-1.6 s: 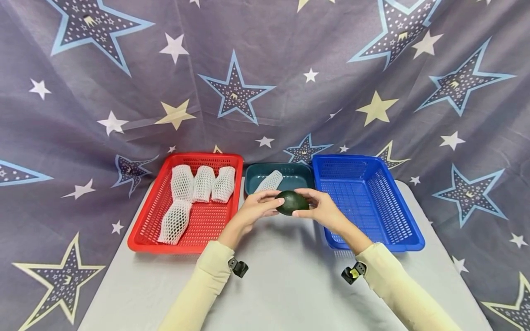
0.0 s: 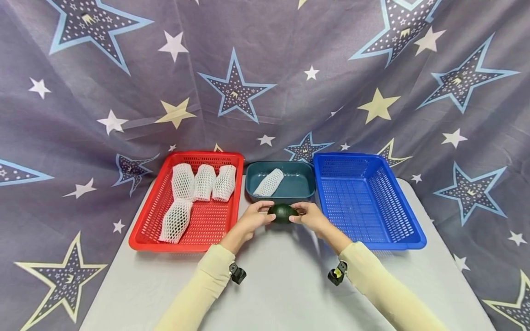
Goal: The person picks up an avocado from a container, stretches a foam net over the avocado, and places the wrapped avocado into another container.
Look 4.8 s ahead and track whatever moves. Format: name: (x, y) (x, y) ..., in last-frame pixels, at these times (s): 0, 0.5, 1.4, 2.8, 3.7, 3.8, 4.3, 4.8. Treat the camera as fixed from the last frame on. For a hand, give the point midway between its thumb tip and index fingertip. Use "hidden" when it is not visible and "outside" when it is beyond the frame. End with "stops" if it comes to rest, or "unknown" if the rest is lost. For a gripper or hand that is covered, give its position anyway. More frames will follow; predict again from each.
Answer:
dark green avocado: (282, 213) (280, 220) (279, 223) (278, 223) (277, 224) (277, 224) (280, 232) (280, 232)
white foam net sleeve: (269, 183) (269, 183) (269, 183) (266, 184) (269, 179) (271, 178) (283, 173) (284, 182)
left hand: (268, 210) (268, 216) (267, 219) (268, 220) (268, 221) (268, 220) (266, 202) (271, 194)
right hand: (283, 212) (281, 219) (281, 221) (266, 181) (271, 184) (275, 181) (284, 178) (286, 188)

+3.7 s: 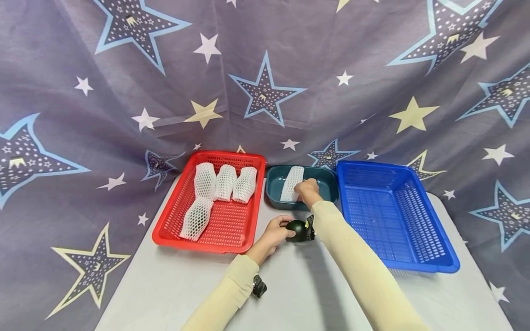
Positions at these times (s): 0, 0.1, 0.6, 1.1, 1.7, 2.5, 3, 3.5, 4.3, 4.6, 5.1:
white foam net sleeve: (291, 184) (294, 183) (307, 178) (308, 188) (310, 192) (297, 208) (313, 219) (315, 218) (303, 218) (312, 217) (311, 215)
left hand: (287, 226) (287, 225) (287, 207) (292, 200) (295, 203) (298, 214) stops
right hand: (292, 188) (296, 186) (306, 183) (308, 195) (309, 207) (303, 205) (303, 214) (301, 214) (304, 212) (304, 214) (308, 214)

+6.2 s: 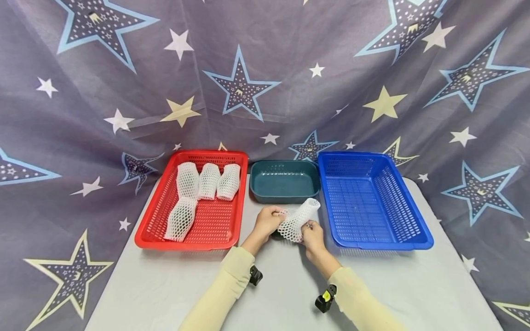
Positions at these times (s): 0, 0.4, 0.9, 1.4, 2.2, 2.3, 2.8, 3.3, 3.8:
dark green avocado: (282, 233) (282, 233) (282, 233) (276, 229) (272, 229) (271, 229) (280, 227) stops
white foam net sleeve: (298, 221) (295, 220) (286, 218) (277, 216) (274, 218) (273, 218) (282, 216) (285, 219) (285, 221)
left hand: (278, 214) (275, 214) (266, 213) (257, 213) (254, 216) (253, 217) (262, 217) stops
right hand: (294, 225) (292, 223) (288, 221) (279, 216) (274, 220) (273, 221) (284, 218) (288, 219) (289, 221)

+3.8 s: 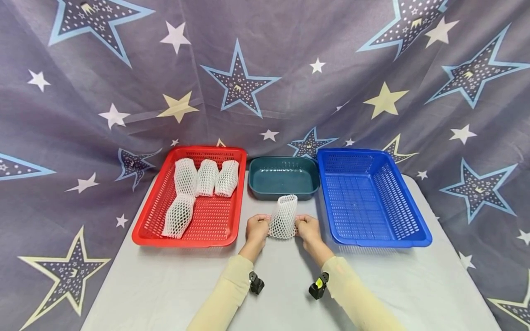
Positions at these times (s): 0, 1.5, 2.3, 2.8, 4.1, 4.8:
dark green avocado: (282, 227) (283, 229) (284, 226) (285, 215) (288, 195) (285, 195)
white foam net sleeve: (284, 218) (283, 224) (285, 222) (286, 211) (288, 192) (285, 193)
left hand: (264, 217) (267, 224) (271, 227) (272, 217) (272, 198) (270, 193)
right hand: (287, 219) (286, 224) (283, 230) (283, 220) (288, 200) (288, 197)

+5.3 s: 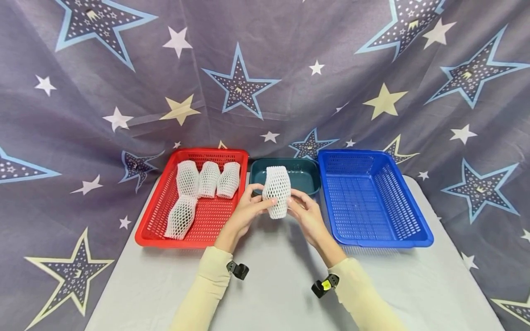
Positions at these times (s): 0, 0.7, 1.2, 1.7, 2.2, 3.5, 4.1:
dark green avocado: (277, 194) (242, 191) (220, 190) (211, 192) (210, 202) (216, 215) (216, 215)
white foam net sleeve: (277, 191) (242, 189) (220, 188) (211, 190) (210, 200) (217, 212) (217, 214)
left hand: (264, 194) (238, 188) (214, 187) (207, 196) (205, 203) (214, 214) (211, 212)
right hand: (281, 195) (249, 193) (236, 203) (229, 218) stops

